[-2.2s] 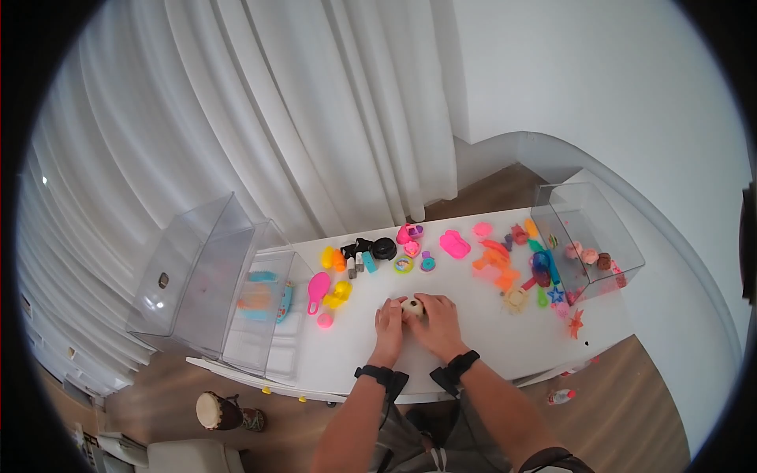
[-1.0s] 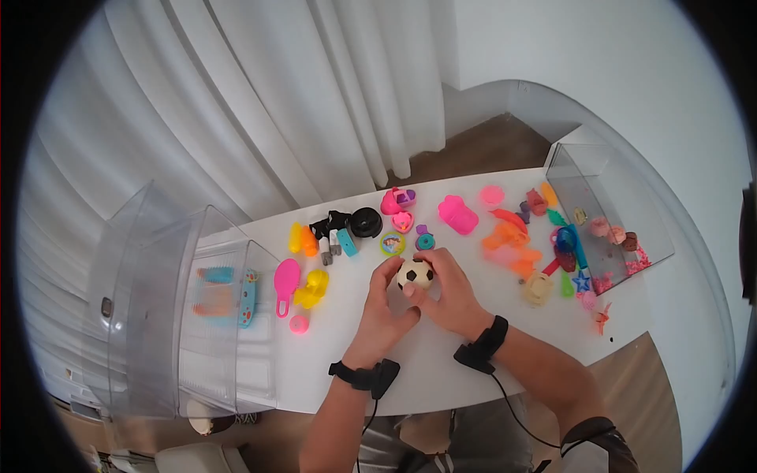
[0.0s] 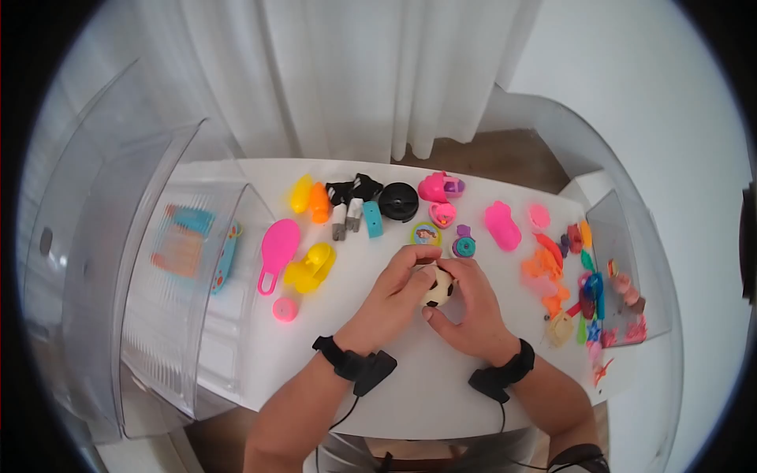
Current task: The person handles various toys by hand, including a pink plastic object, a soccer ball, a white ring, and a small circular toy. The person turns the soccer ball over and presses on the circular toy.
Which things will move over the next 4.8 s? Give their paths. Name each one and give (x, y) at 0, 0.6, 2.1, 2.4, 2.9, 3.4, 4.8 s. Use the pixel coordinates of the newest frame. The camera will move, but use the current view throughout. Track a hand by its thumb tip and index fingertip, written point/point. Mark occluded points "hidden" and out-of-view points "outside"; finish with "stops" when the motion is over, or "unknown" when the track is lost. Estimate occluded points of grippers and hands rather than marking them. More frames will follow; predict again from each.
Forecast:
left hand: (436, 276)/(438, 256) (454, 309)/(438, 261) (431, 305)/(438, 256) (438, 291)/(439, 260) (447, 298)/(442, 271) (448, 298)/(441, 275) (424, 257)/(434, 261)
right hand: (427, 315)/(438, 268) (440, 310)/(456, 267) (445, 304)/(458, 261) (436, 311)/(446, 264) (432, 313)/(448, 260) stops

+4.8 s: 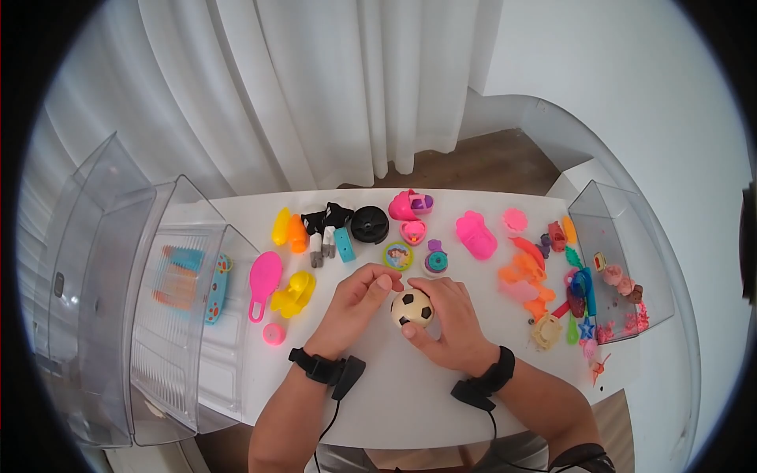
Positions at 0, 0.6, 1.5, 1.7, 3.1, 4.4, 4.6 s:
left hand: (386, 277)/(400, 279) (407, 324)/(413, 285) (402, 314)/(414, 289) (404, 310)/(415, 282) (392, 317)/(405, 275) (410, 337)/(409, 275) (413, 338)/(409, 275)
right hand: (403, 333)/(412, 282) (424, 303)/(424, 287) (405, 324)/(417, 280) (403, 322)/(414, 279) (404, 326)/(415, 284) (408, 320)/(418, 283) (417, 318)/(426, 282)

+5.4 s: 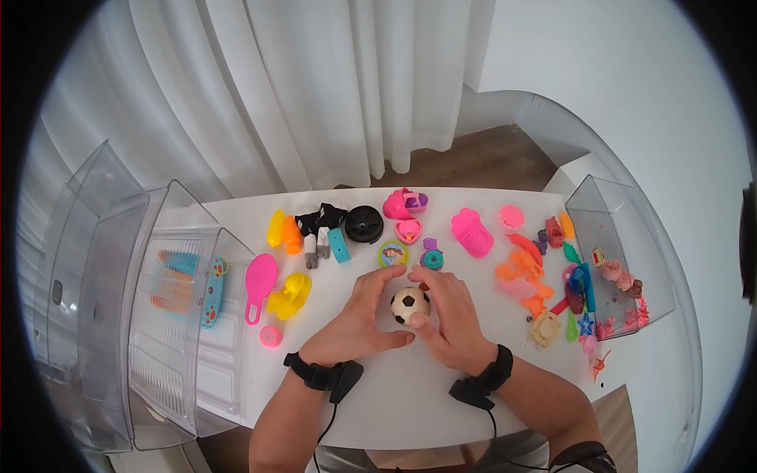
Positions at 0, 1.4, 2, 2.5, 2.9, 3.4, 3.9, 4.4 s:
left hand: (409, 339)/(403, 268) (409, 341)/(406, 268) (406, 341)/(408, 271) (407, 340)/(409, 286) (408, 335)/(410, 287) (388, 287)/(403, 281) (408, 347)/(407, 271) (408, 340)/(412, 282)

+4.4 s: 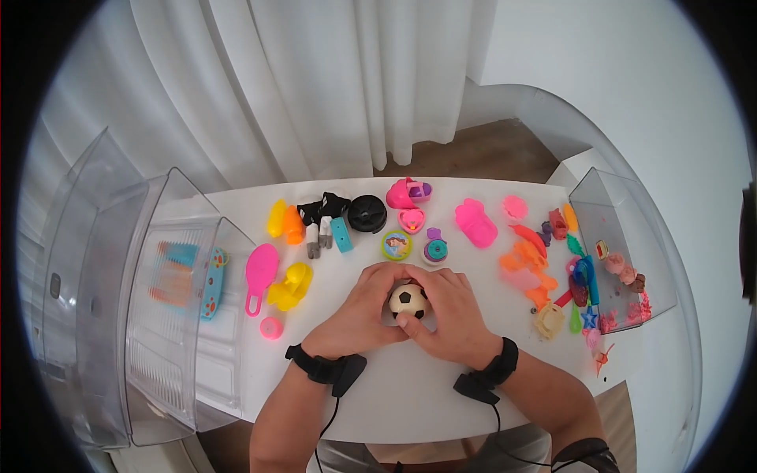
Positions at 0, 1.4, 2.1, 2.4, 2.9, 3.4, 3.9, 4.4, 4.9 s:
small black and white soccer ball: (409, 303) (427, 298) (414, 288) (412, 295) (415, 295) (416, 291) (421, 297) (426, 294) (417, 294)
right hand: (403, 320)/(409, 272) (414, 306)/(424, 270) (411, 309)/(429, 261) (406, 318)/(415, 271) (407, 313)/(423, 267) (407, 316)/(421, 268) (414, 308)/(427, 262) (412, 317)/(421, 266) (412, 308)/(429, 263)

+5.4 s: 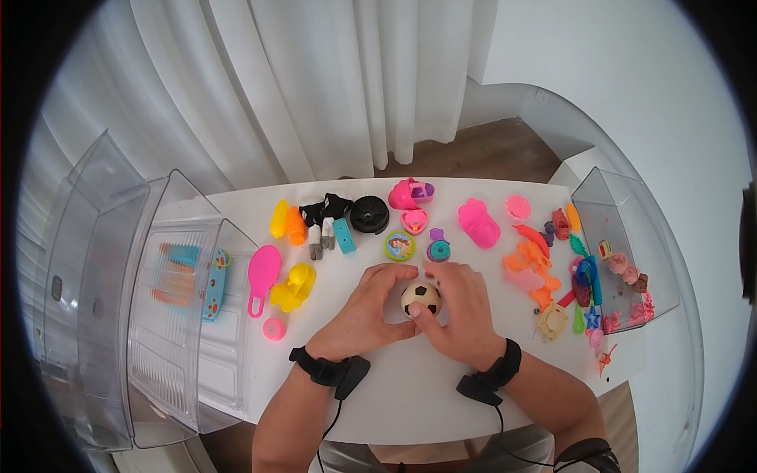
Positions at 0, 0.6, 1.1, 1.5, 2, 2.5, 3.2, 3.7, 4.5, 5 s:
left hand: (414, 326)/(416, 273) (414, 325)/(419, 275) (414, 326)/(419, 275) (415, 326)/(419, 273) (414, 325)/(418, 272) (414, 326)/(415, 269) (415, 327)/(417, 271) (411, 329)/(413, 277) (443, 355)/(423, 265) (441, 315)/(424, 265)

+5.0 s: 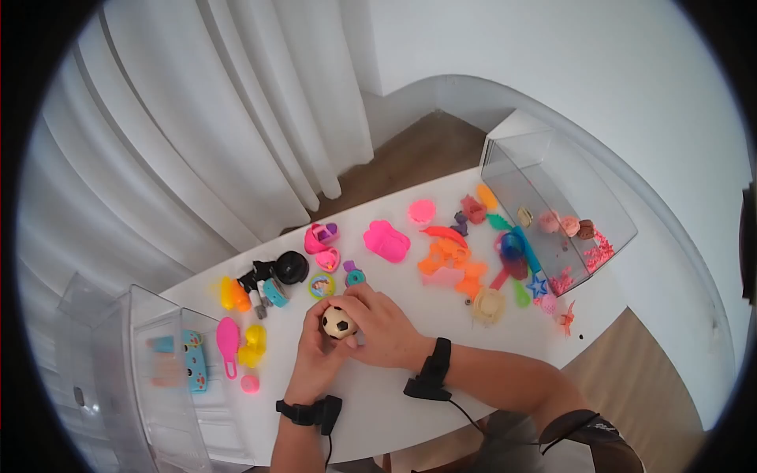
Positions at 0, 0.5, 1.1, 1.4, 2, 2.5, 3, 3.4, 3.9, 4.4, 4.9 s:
small black and white soccer ball: (339, 322) (359, 337) (360, 333) (363, 327) (367, 326) (364, 318) (360, 323) (359, 327) (361, 322) (355, 320) (354, 310)
left hand: (358, 337)/(336, 299) (353, 322)/(349, 313) (368, 332)/(357, 320) (364, 332)/(358, 325) (359, 327)/(356, 318) (371, 329)/(353, 317) (385, 335)/(345, 310) (382, 333)/(350, 310) (376, 343)/(341, 306) (348, 339)/(340, 300) (367, 356)/(336, 292)
right hand: (344, 340)/(336, 303) (362, 356)/(354, 320) (360, 342)/(367, 317) (361, 336)/(378, 321) (364, 342)/(364, 315) (364, 332)/(369, 300) (369, 335)/(358, 302) (365, 341)/(352, 300) (366, 335)/(357, 298) (355, 337)/(351, 298) (357, 329)/(360, 283)

